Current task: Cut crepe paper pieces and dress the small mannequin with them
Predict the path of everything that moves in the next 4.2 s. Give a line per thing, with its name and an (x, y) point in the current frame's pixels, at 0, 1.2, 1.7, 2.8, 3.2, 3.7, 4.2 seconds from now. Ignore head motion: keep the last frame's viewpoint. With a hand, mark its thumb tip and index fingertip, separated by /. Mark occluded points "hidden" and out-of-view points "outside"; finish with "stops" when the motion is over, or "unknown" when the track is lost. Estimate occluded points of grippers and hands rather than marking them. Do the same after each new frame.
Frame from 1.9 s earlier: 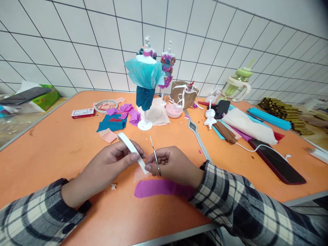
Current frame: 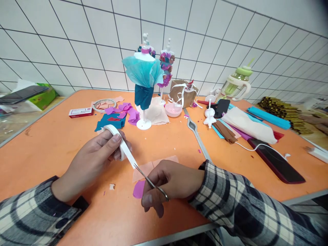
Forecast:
white double-sided tape: (120, 141) (121, 144) (124, 147) (124, 144) (124, 143) (120, 141) (118, 139)
small metal scissors: (149, 180) (146, 175) (153, 171) (149, 176) (148, 176) (152, 168) (148, 178)
left hand: (121, 135)/(126, 141) (123, 135)/(128, 142) (126, 145)/(135, 147) (130, 146)/(129, 143) (131, 146)/(131, 142) (127, 142)/(127, 137) (124, 140)/(125, 137)
right hand: (140, 212)/(149, 210) (137, 207)/(153, 208) (143, 190)/(151, 195) (140, 203)/(153, 209) (140, 205)/(155, 207) (137, 192)/(145, 191) (134, 203)/(142, 198)

